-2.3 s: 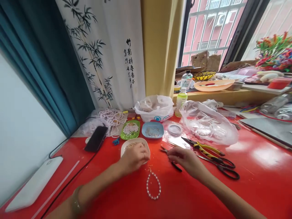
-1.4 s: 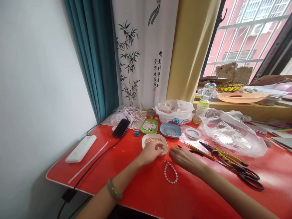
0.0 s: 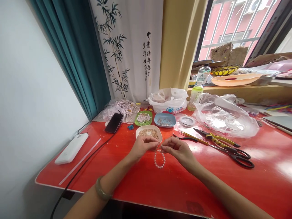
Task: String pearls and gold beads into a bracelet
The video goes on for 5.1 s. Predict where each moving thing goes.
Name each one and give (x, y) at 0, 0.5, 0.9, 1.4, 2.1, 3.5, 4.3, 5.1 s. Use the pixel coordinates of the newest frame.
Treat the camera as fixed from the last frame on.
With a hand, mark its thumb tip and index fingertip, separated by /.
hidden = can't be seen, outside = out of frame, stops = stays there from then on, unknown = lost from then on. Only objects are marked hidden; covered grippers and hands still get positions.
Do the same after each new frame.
pearl and gold bead bracelet: (160, 158) (160, 158) (160, 158) (159, 159) (160, 158) (163, 161) (163, 163) (164, 165)
left hand: (159, 143)/(159, 143) (160, 145)/(160, 145) (160, 145)/(160, 146) (160, 146)/(160, 145) (160, 146)/(161, 146) (161, 146)/(163, 148) (161, 144)/(161, 146) (163, 147)/(163, 150)

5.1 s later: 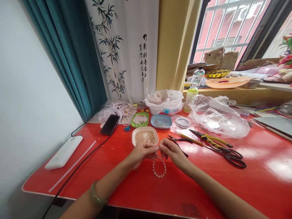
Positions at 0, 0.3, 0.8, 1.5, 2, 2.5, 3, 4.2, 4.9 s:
pearl and gold bead bracelet: (159, 167) (158, 167) (158, 169) (161, 174) (161, 175) (158, 167) (144, 155) stops
small black-handled pliers: (178, 141) (178, 141) (178, 141) (178, 141) (174, 139) (175, 132) (151, 150) (157, 149) (163, 149)
left hand: (159, 148)/(159, 152) (159, 150)/(159, 153) (159, 151)/(160, 153) (160, 155)/(160, 156) (161, 156)/(160, 157) (158, 147)/(158, 148) (150, 138)/(152, 138) stops
right hand: (159, 145)/(161, 150) (159, 146)/(162, 151) (169, 149)/(170, 142) (177, 147)/(181, 140) (175, 145)/(178, 138) (178, 131)/(171, 134) (165, 154)/(159, 151) (166, 153)/(158, 150) (164, 154)/(156, 150)

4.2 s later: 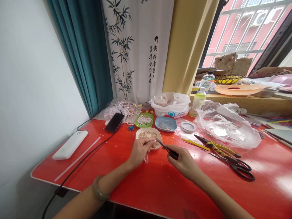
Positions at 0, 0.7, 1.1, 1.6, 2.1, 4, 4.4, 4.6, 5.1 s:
pearl and gold bead bracelet: (146, 156) (147, 155) (147, 157) (147, 157) (145, 157) (147, 147) hidden hidden hidden

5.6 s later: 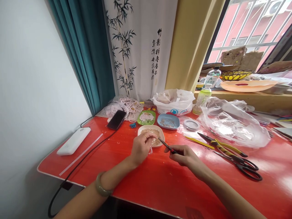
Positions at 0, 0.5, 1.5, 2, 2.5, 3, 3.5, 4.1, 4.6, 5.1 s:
left hand: (151, 137)/(156, 138) (157, 139)/(160, 138) stops

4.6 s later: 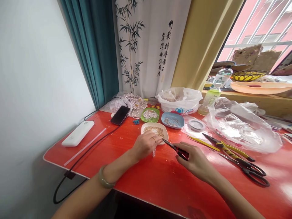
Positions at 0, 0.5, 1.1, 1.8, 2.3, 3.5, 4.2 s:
pearl and gold bead bracelet: (154, 151) (156, 151) (159, 151) (160, 150) (159, 151) (159, 146) (160, 145)
right hand: (180, 156)/(175, 155) (180, 155)/(173, 154) (178, 155)/(171, 153) (183, 153)/(173, 145) (179, 153)/(173, 151) (179, 149)/(173, 143) (179, 151)/(172, 145)

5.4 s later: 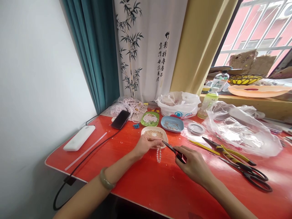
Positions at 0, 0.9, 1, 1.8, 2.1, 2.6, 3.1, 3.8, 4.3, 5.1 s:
right hand: (178, 156)/(172, 152) (175, 158)/(171, 158) (175, 158)/(171, 159) (174, 157)/(169, 155) (175, 157)/(169, 156) (175, 160)/(170, 159) (175, 159)/(170, 158) (171, 159)/(168, 159) (177, 156)/(172, 151) (178, 159)/(171, 156)

